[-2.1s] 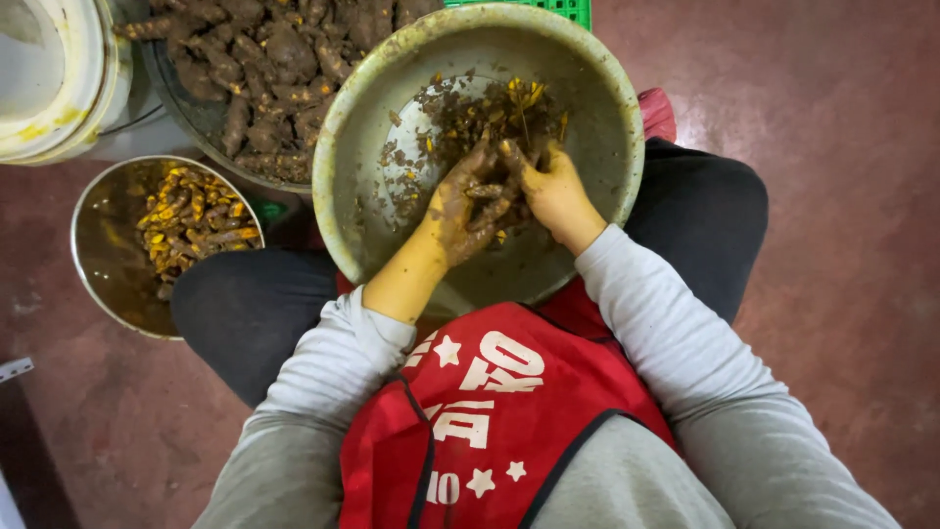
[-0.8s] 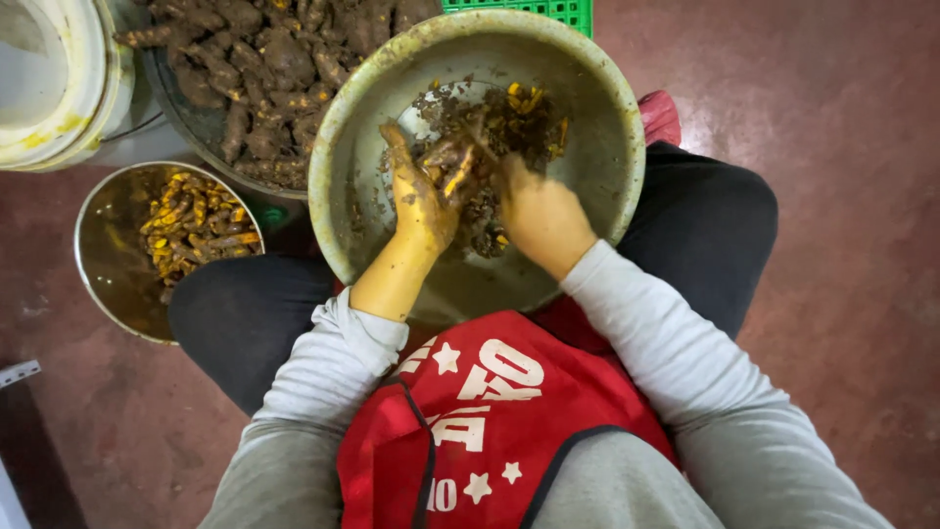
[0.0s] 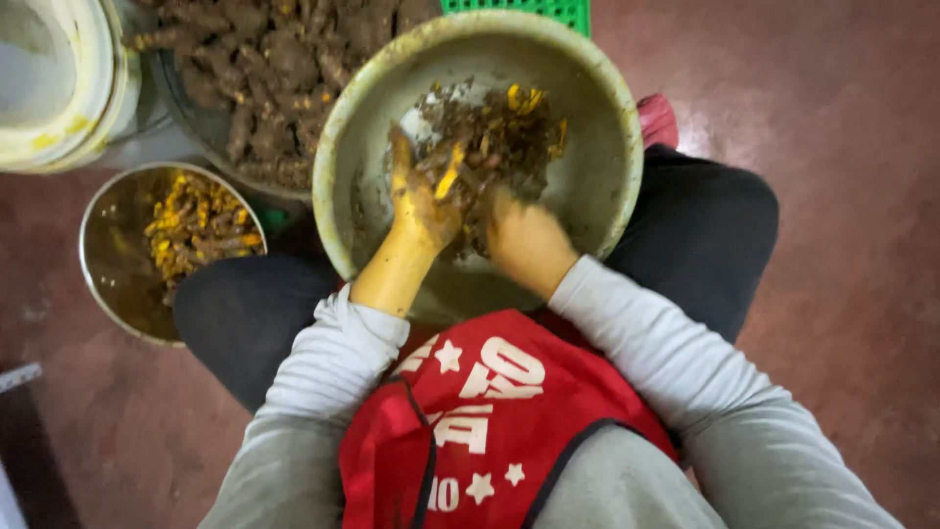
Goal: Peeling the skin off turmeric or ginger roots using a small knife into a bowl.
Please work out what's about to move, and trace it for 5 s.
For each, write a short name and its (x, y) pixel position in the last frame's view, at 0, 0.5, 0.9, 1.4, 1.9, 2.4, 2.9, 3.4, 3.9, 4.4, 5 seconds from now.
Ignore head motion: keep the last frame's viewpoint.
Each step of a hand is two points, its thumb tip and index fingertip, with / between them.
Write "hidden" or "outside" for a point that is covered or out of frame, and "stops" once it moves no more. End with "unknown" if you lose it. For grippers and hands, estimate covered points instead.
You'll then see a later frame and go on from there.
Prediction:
small knife: (482, 200) (448, 205) (453, 209) (474, 183) (501, 160) (482, 179) (485, 183) (487, 190) stops
turmeric root: (449, 172) (442, 163) (439, 163) (441, 162) (456, 164) (476, 190) (477, 196) (472, 198) (469, 194) (463, 177) (465, 176)
left hand: (394, 129)/(443, 155) (401, 137)/(456, 136) (404, 133)/(459, 132) (421, 119)/(454, 109) (446, 132)/(466, 137) (473, 162)/(484, 165) (474, 163)/(484, 173) (476, 176)/(482, 160) (472, 171)/(473, 153) stops
right hand: (486, 224)/(497, 214) (469, 238)/(476, 225) (474, 238)/(477, 223) (487, 213)/(491, 194) (505, 185)/(516, 170) (481, 212)/(501, 184) (482, 225)/(501, 202) (485, 225)/(506, 214) (483, 222)/(505, 216) (486, 214)/(500, 206) (474, 212)/(482, 205)

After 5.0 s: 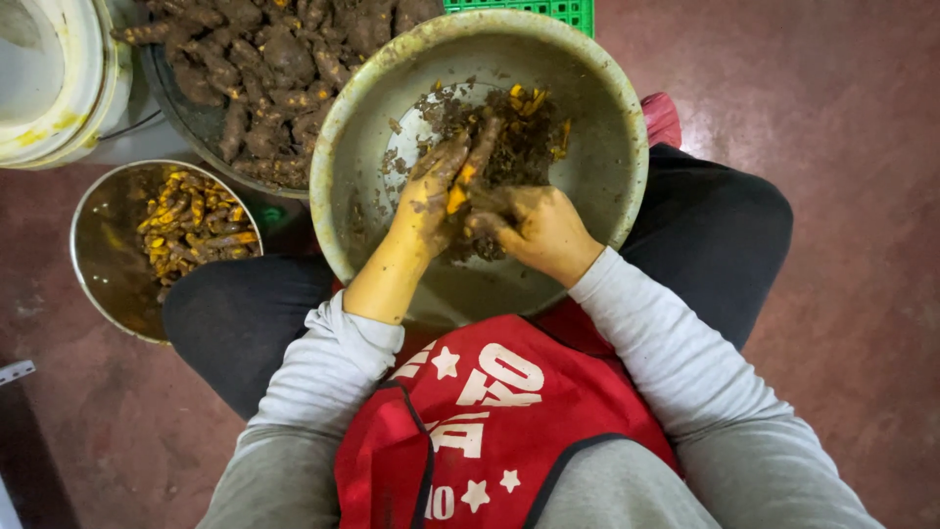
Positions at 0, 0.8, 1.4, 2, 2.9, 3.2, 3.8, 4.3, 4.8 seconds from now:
small knife: (486, 197) (487, 181) (481, 177) (473, 182) (492, 173) (491, 172) (508, 155) (523, 136) (525, 138)
turmeric root: (467, 176) (464, 177) (457, 191) (466, 195) (467, 176) (470, 178) (470, 168) (482, 165) (481, 161)
left hand: (473, 172)/(476, 148) (483, 220)/(455, 153) (444, 127)/(477, 135) (426, 135)/(481, 119) (446, 148)/(481, 118) (455, 145)/(487, 118) (425, 124)/(476, 106) (449, 143)/(483, 104) (450, 133)/(489, 102)
right hand: (476, 213)/(484, 206) (471, 225)/(485, 216) (473, 222)/(492, 189) (474, 215)/(501, 195) (486, 203)/(502, 184) (485, 204)/(505, 200) (491, 197)/(510, 175) (507, 161)/(492, 167) (486, 167)/(485, 166)

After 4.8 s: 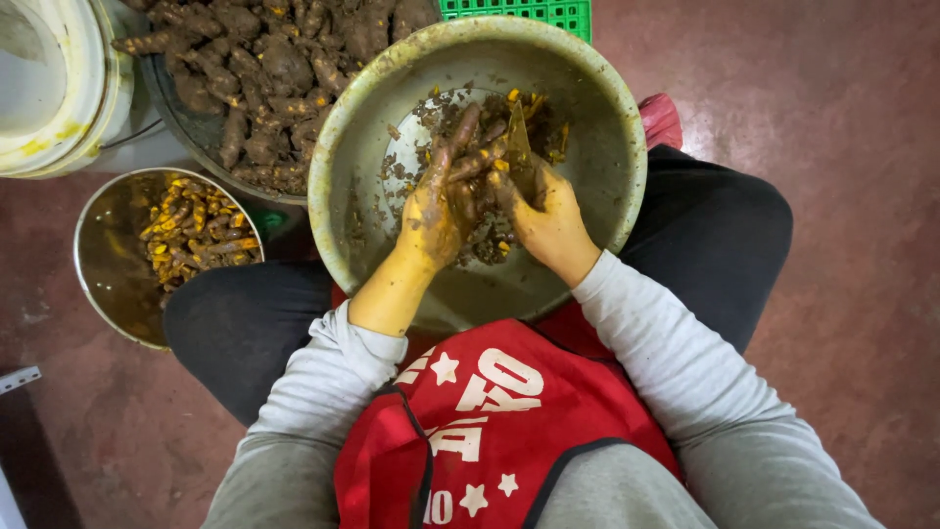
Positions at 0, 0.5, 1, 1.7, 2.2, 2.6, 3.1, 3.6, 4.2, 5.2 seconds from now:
small knife: (520, 143) (517, 137) (495, 145) (494, 148) (490, 153) (499, 144) (480, 170) (489, 153) (489, 151) (480, 163)
turmeric root: (476, 166) (443, 181) (464, 179) (462, 179) (462, 182) (464, 172) (450, 180) (465, 185) (470, 186) (482, 186)
left hand: (444, 139)/(483, 107) (410, 130)/(440, 130) (452, 160)/(470, 171) (445, 163)/(466, 160) (453, 153)/(466, 172) (453, 155)/(470, 165) (443, 141)/(456, 140) (467, 178)/(468, 154) (471, 176)/(472, 156) (477, 193)/(499, 181)
right hand: (482, 171)/(480, 170) (522, 158)/(515, 147) (503, 175)/(515, 174) (504, 183)/(512, 176) (494, 191)/(504, 181) (502, 177)/(511, 167) (485, 199)/(496, 203) (498, 191)/(507, 182) (494, 190)/(504, 184) (489, 208)/(497, 195)

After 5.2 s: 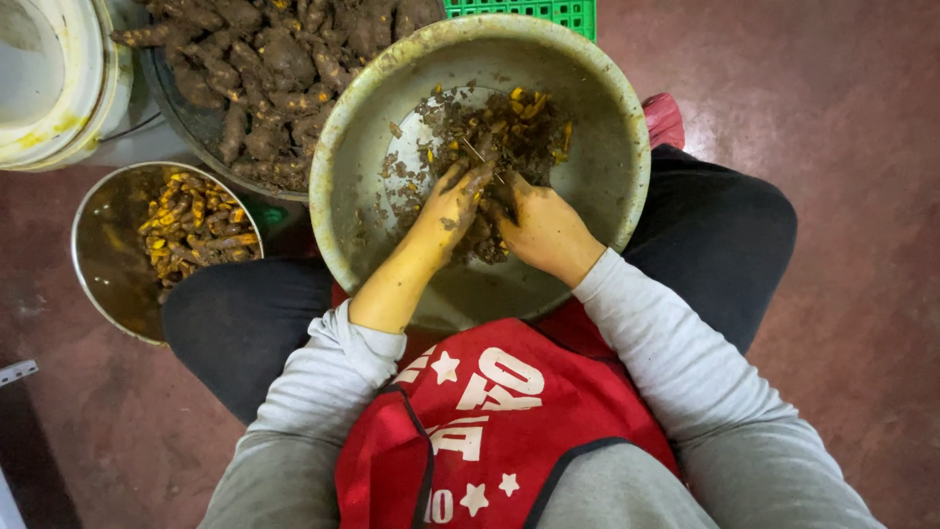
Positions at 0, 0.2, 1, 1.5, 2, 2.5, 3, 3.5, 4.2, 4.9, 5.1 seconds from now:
small knife: (482, 162) (484, 161) (482, 168) (483, 169) (481, 166) (488, 157) (477, 173) (468, 186) (492, 189) (491, 187) (493, 171)
turmeric root: (483, 185) (485, 186) (489, 178) (491, 174) (490, 174) (464, 169) (454, 172) (468, 182) (470, 181) (458, 194) (445, 196)
left hand: (478, 192)/(500, 180) (473, 182)/(497, 174) (462, 176)/(469, 159) (467, 186)/(476, 170) (458, 187)/(492, 175) (450, 135)/(469, 140) (448, 134)/(458, 138) (461, 140)/(469, 162) (464, 146)/(474, 159) (461, 143)/(471, 161) (441, 154)/(450, 153)
right hand: (491, 207)/(499, 194) (489, 208)/(501, 195) (495, 213)/(507, 205) (499, 214)/(506, 200) (495, 211)/(504, 203) (482, 197)/(495, 187) (475, 212)/(493, 178) (465, 213)/(492, 171) (485, 222)/(512, 205) (467, 218)/(477, 199) (489, 195)/(493, 168)

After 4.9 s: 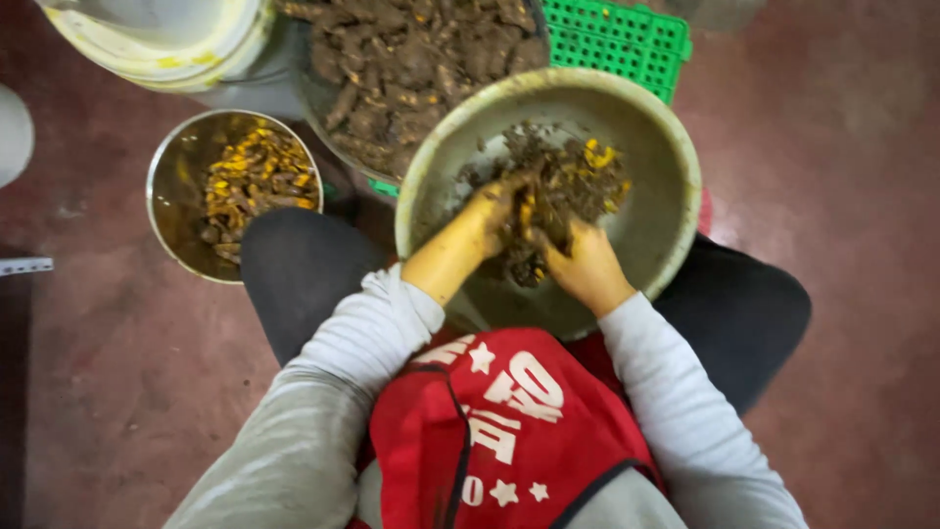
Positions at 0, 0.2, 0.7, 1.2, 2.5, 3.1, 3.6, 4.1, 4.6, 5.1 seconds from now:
small knife: (555, 213) (563, 199) (527, 226) (551, 219) (549, 211) (536, 244) (567, 210) (572, 206) (619, 204) (555, 239)
turmeric root: (527, 210) (517, 207) (508, 233) (515, 222) (507, 224) (510, 226) (520, 226) (531, 251) (533, 256) (512, 247)
left hand: (544, 168)/(548, 185) (526, 171)/(534, 173) (536, 184)/(534, 165) (515, 215)/(501, 170) (486, 220)/(475, 175) (518, 227)/(509, 237) (524, 221)/(516, 218) (544, 279)/(542, 235) (490, 197)/(566, 201) (496, 185)/(521, 204)
right hand: (527, 234)/(538, 220) (555, 218)/(562, 197) (532, 258)/(534, 243) (553, 255)/(567, 251) (550, 240)/(569, 235) (531, 260)/(547, 260) (570, 233)/(576, 238) (546, 226)/(548, 230) (576, 224)/(585, 217) (549, 262)/(563, 257)

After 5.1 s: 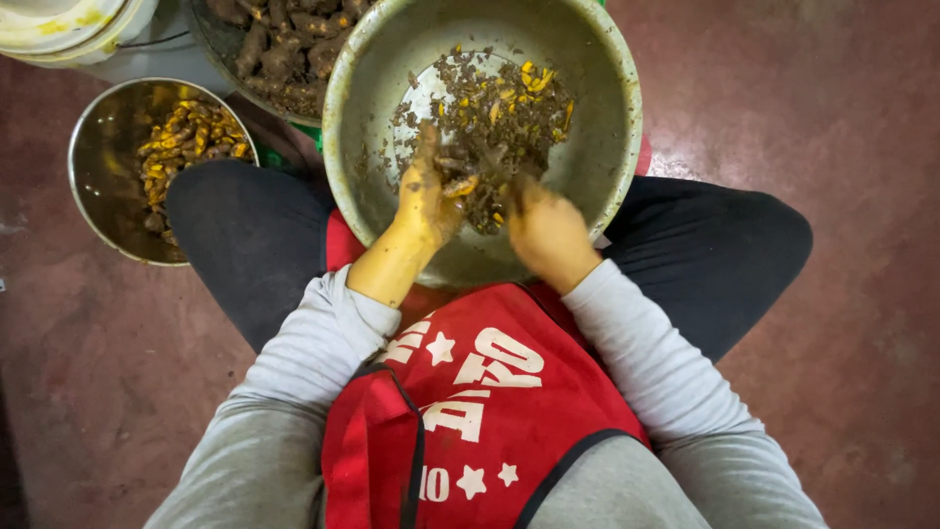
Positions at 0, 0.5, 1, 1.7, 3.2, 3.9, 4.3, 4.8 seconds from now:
small knife: (507, 176) (537, 132) (503, 158) (528, 146) (530, 77) (502, 83) (493, 99) (500, 97)
turmeric root: (460, 188) (472, 185) (457, 175) (486, 182) (462, 113) (483, 94) (469, 87) (466, 112)
left hand: (431, 122)/(464, 142) (441, 131)/(460, 155) (454, 141)/(460, 153) (467, 157)/(470, 168) (438, 88)/(451, 92) (472, 54)/(495, 56) (465, 27)/(474, 54) (443, 68)/(473, 61)
right hand: (504, 201)/(518, 194) (538, 166)/(551, 169) (507, 194)/(516, 184) (531, 177)/(542, 176) (543, 103)/(563, 116) (518, 118)/(521, 106) (511, 141)/(519, 133) (511, 135)/(530, 131)

